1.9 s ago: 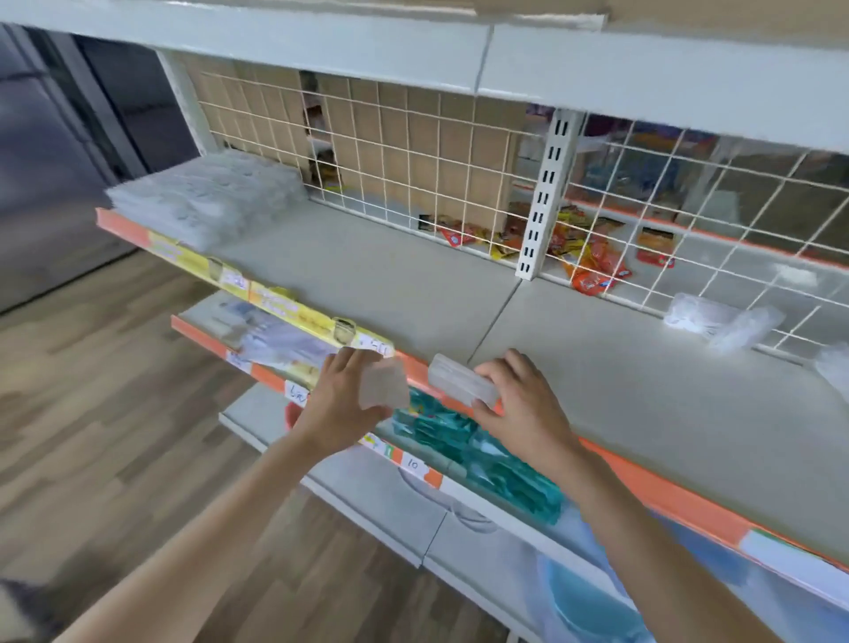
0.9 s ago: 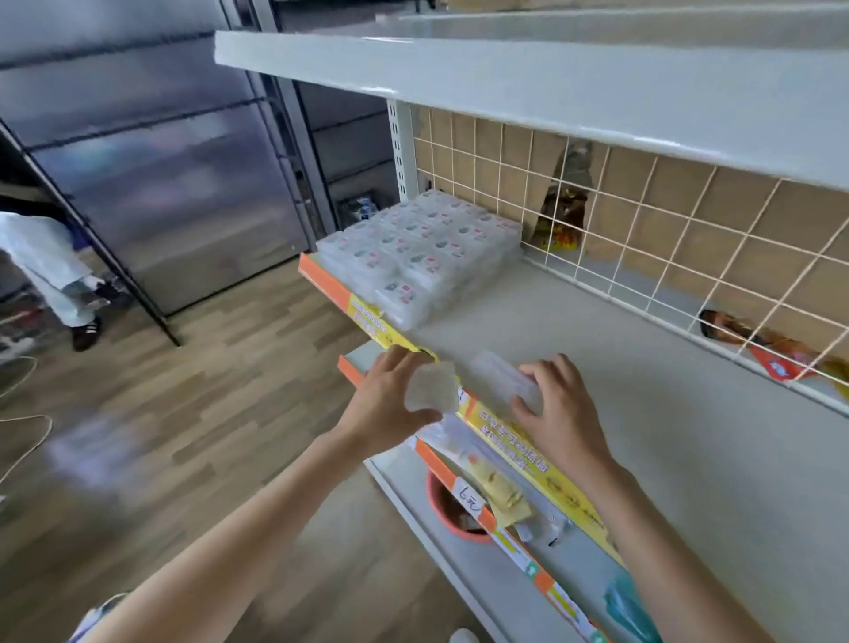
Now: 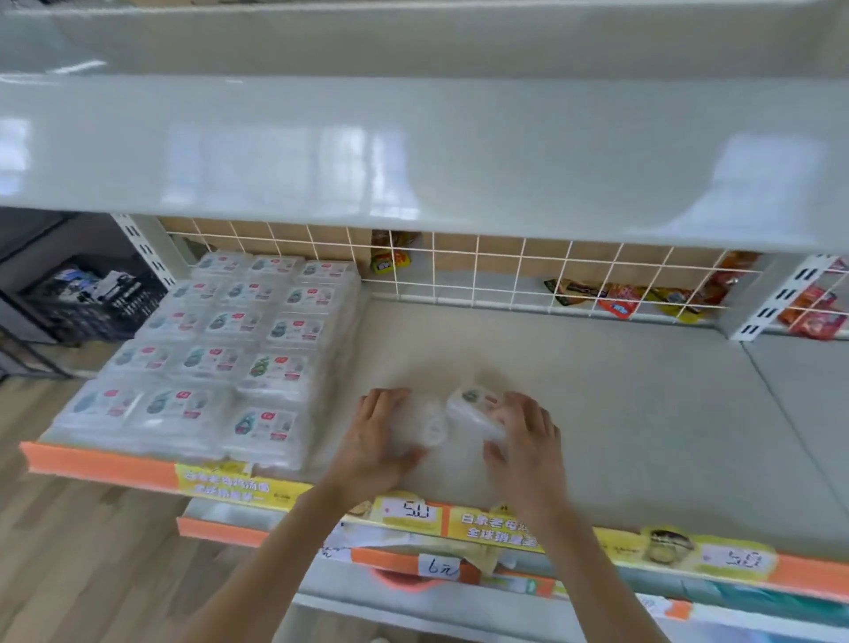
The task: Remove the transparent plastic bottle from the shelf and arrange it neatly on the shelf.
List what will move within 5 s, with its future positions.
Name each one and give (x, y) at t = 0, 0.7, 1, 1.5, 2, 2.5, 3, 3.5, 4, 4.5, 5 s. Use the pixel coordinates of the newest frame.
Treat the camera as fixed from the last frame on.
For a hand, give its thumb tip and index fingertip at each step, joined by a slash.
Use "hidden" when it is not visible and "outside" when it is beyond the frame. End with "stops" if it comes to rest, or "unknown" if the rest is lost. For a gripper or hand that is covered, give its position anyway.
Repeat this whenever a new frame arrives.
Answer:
small clear plastic box with label: (419, 422) (417, 416) (410, 414) (410, 436) (285, 419) (252, 382) (204, 345) (225, 268) (224, 258) stops
small clear plastic box with label: (479, 410) (481, 417) (475, 416) (461, 415) (405, 413) (335, 380) (269, 384) (277, 395) (268, 414) (258, 411) (258, 411)
left hand: (429, 450)/(411, 391) (424, 440)/(404, 395) (418, 422)/(390, 401) (398, 457)/(417, 400) (287, 448)/(285, 375) (270, 406)/(248, 343) (189, 365)/(205, 318) (199, 276)/(220, 255) (224, 302)/(242, 284) (433, 414)/(449, 390) outside
right hand: (489, 460)/(492, 412) (474, 447)/(491, 399) (465, 440)/(482, 389) (454, 439)/(470, 403) (400, 441)/(405, 403) (335, 408)/(334, 367) (209, 393)/(233, 370) (220, 388)/(236, 379) (237, 393)/(251, 381) (460, 528)/(462, 489) outside

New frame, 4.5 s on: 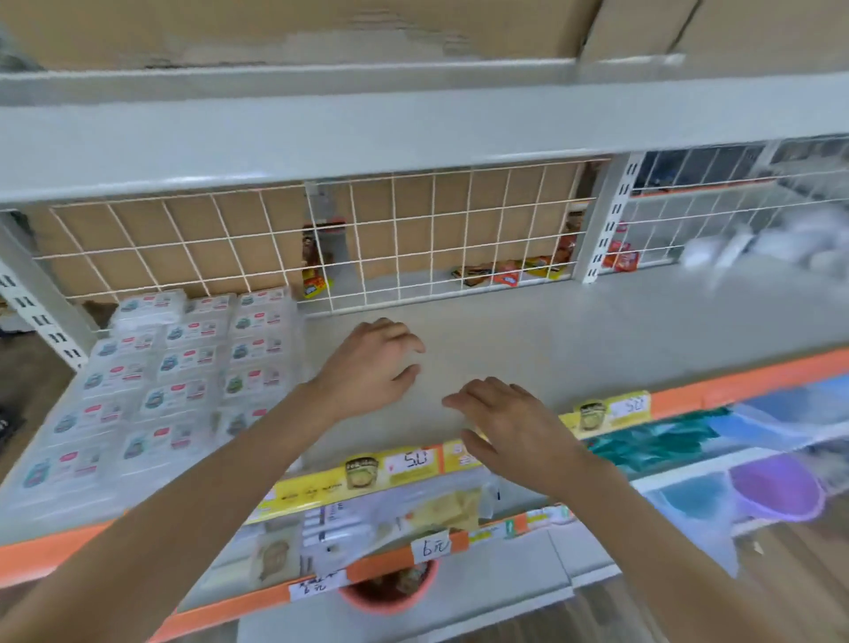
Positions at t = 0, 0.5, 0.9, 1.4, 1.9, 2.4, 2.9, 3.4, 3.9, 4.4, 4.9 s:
small clear plastic box with label: (699, 252) (699, 252) (699, 252) (699, 252) (699, 252) (707, 248) (709, 273) (713, 332) (634, 494) (471, 515) (402, 395)
small clear plastic box with label: (734, 247) (734, 247) (734, 247) (734, 247) (739, 245) (772, 271) (809, 291) (756, 320) (663, 442) (503, 447) (463, 353)
left hand: (416, 364)/(419, 349) (738, 420)/(719, 410) (829, 363)/(802, 359) (790, 317)/(782, 308) (751, 295)/(738, 286) (745, 260)/(731, 241) (742, 266)/(727, 255) (757, 332)/(733, 319) (677, 500)/(647, 476) (495, 532)/(465, 498) (402, 396)/(389, 378)
right hand: (466, 431)/(455, 411) (793, 476)/(771, 450) outside outside/(843, 333) (772, 254)/(759, 232) (808, 261)/(801, 250) (844, 284)/(830, 273) (791, 316)/(778, 302) (702, 445)/(678, 421) (531, 448)/(516, 424) (474, 351)/(467, 331)

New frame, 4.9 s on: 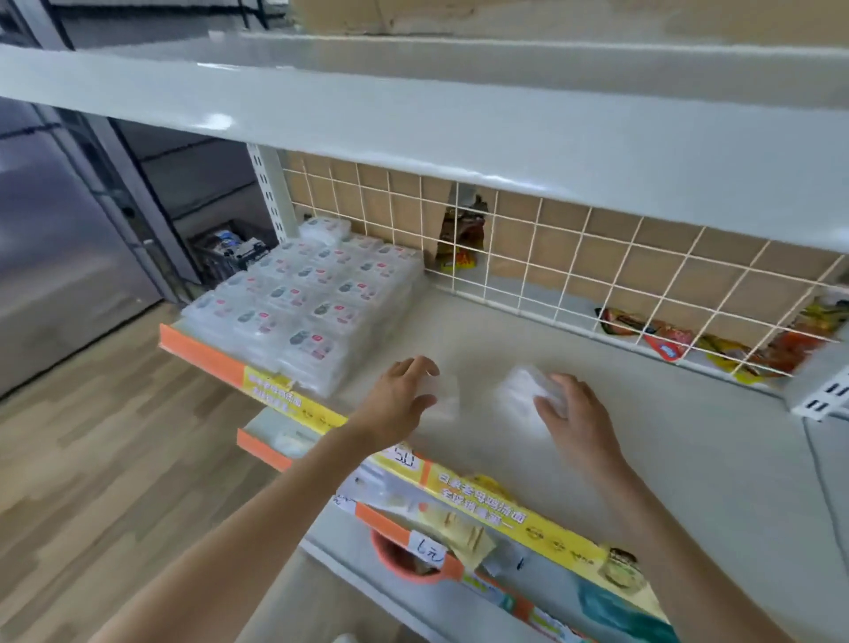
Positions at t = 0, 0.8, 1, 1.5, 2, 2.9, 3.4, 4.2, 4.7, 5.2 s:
small clear plastic box with label: (438, 395) (449, 391) (455, 392) (448, 391) (358, 264) (362, 237) stops
small clear plastic box with label: (531, 395) (545, 402) (545, 402) (545, 402) (545, 402) (545, 402) (488, 390) (427, 375) (420, 348) (368, 241)
left hand: (430, 394)/(430, 372) (424, 370)/(425, 368) (429, 395)/(432, 357) (443, 406)/(452, 359) (353, 280)/(369, 249) (386, 275)/(394, 251) (448, 389)/(469, 356) (441, 412)/(440, 364) (420, 367)/(447, 334) (363, 260)/(390, 242)
right hand: (539, 399)/(549, 375) (450, 395)/(465, 375) (456, 390)/(474, 367) (453, 385)/(459, 383) (394, 385)/(394, 379) (438, 380)/(441, 376) (486, 398)/(502, 387) (444, 381)/(459, 384) (465, 398)/(457, 391) (416, 394)/(416, 387)

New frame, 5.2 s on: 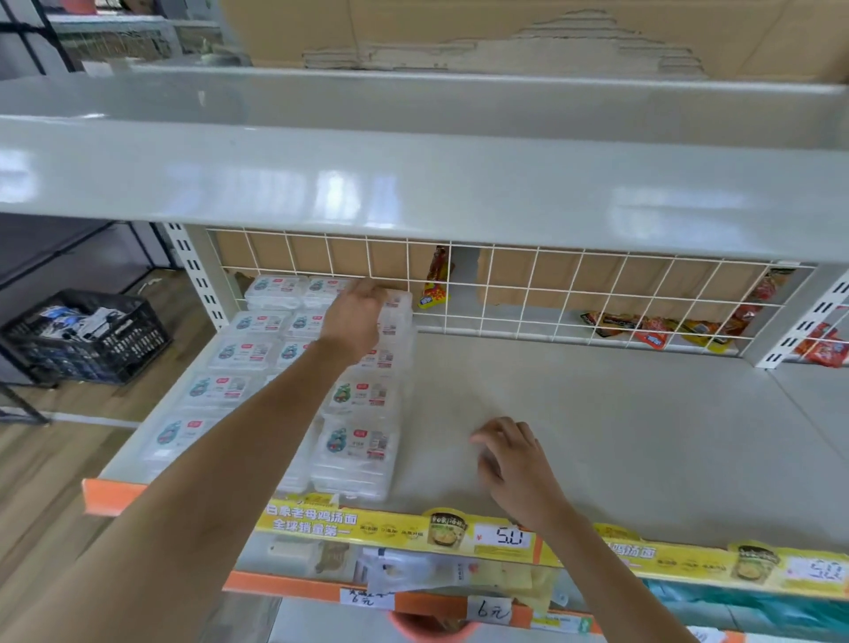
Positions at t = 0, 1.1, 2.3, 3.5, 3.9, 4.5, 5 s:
left hand: (360, 320)/(383, 293) (770, 528)/(749, 497) outside outside outside outside outside
right hand: (484, 458)/(472, 448) outside outside outside outside outside outside

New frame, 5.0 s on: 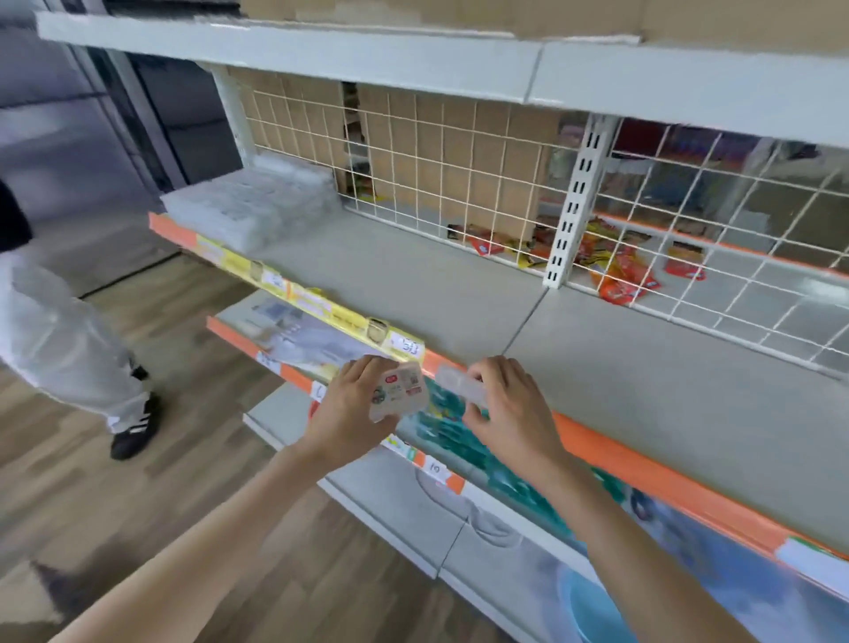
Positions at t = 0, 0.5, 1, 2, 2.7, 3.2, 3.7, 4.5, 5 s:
small clear plastic box with label: (398, 391) (303, 350) (306, 265) (316, 248) (249, 178) (249, 169) (250, 168) (250, 168) hidden
small clear plastic box with label: (460, 384) (340, 327) (343, 260) (324, 231) (222, 170) (215, 158) (216, 160) (229, 151) hidden
left hand: (391, 415)/(392, 369) (301, 367)/(300, 328) (303, 275)/(306, 251) (304, 251)/(320, 240) (237, 181)/(243, 161) (232, 177)/(247, 161) (232, 179)/(243, 167) (336, 272)/(351, 279) (496, 435)/(514, 434)
right hand: (477, 409)/(476, 384) (361, 348)/(359, 330) (362, 295)/(359, 267) (337, 264)/(355, 255) (246, 201)/(256, 188) (258, 191)/(259, 181) (260, 180)/(264, 172) (362, 322)/(368, 307) (512, 523)/(530, 487)

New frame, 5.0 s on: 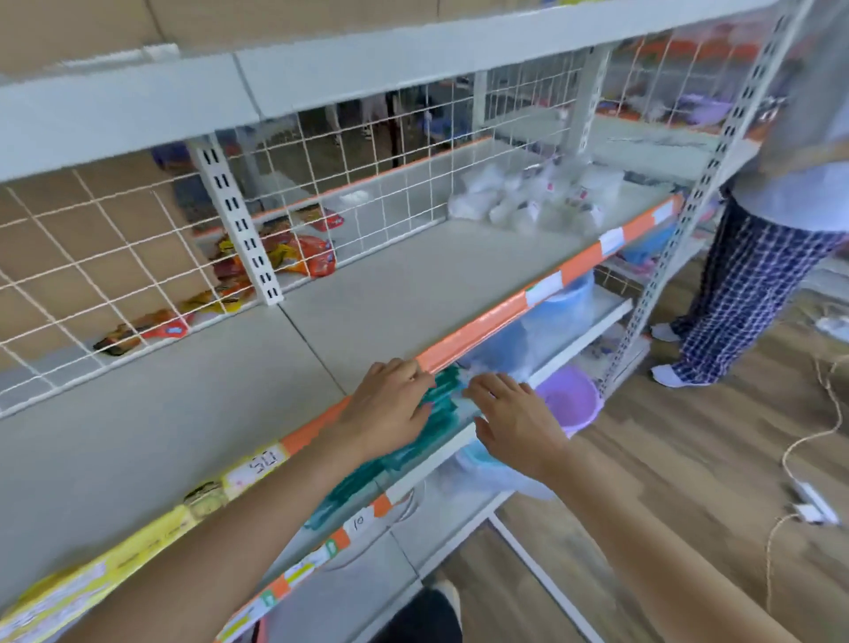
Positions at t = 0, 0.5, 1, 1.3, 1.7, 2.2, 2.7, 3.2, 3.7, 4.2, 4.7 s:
small clear plastic box with label: (483, 178) (483, 178) (483, 178) (483, 178) (479, 183) (472, 219) (418, 317) (281, 475) outside outside outside
small clear plastic box with label: hidden (511, 180) (511, 180) (511, 180) (509, 181) (491, 205) (443, 286) (325, 413) (84, 542) outside (9, 495)
left hand: (431, 402)/(425, 393) (545, 284)/(538, 287) (524, 241)/(514, 239) (502, 199)/(492, 185) (496, 186)/(481, 164) (485, 229)/(458, 203) (436, 328)/(403, 297) (306, 492)/(251, 451) outside outside outside
right hand: (486, 432)/(470, 402) (595, 303)/(584, 282) (558, 251)/(545, 235) (555, 208)/(543, 197) (518, 183)/(513, 168) (509, 214)/(496, 189) (471, 296)/(442, 270) (357, 423)/(317, 385) (118, 550)/(67, 510) (36, 527)/outside outside

